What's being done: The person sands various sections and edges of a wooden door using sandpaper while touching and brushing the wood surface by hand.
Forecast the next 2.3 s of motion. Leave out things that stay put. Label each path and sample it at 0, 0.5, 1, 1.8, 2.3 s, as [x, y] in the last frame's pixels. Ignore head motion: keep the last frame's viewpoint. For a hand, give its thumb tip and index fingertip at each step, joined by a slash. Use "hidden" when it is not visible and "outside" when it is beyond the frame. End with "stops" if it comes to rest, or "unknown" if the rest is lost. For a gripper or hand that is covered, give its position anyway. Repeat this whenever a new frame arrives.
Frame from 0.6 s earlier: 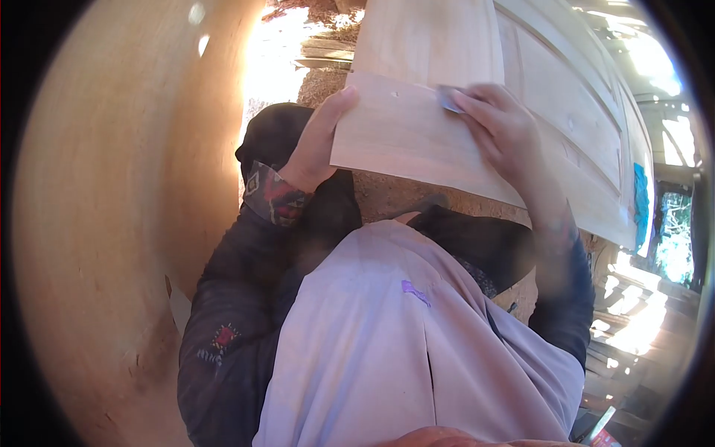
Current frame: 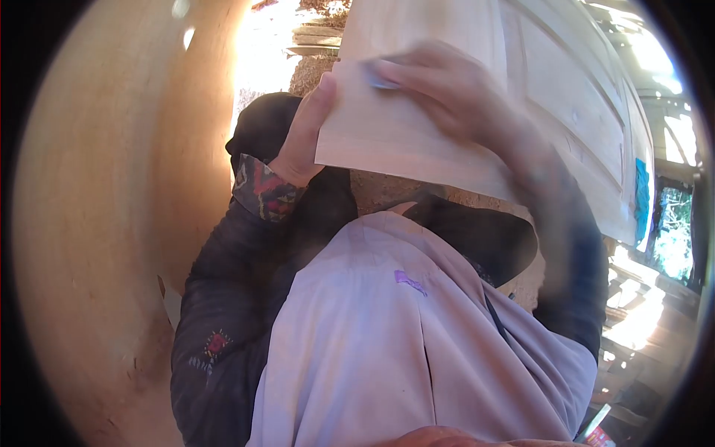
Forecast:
small folded piece of sandpaper: [380, 74] [353, 61] [346, 65] [434, 81] [443, 88]
left hand: [321, 73]/[371, 77] [340, 92]/[375, 87] stops
right hand: [415, 88]/[390, 77] [402, 77]/[372, 64] [396, 77]/[365, 69] [451, 97]/[432, 84] [457, 106]/[443, 92]

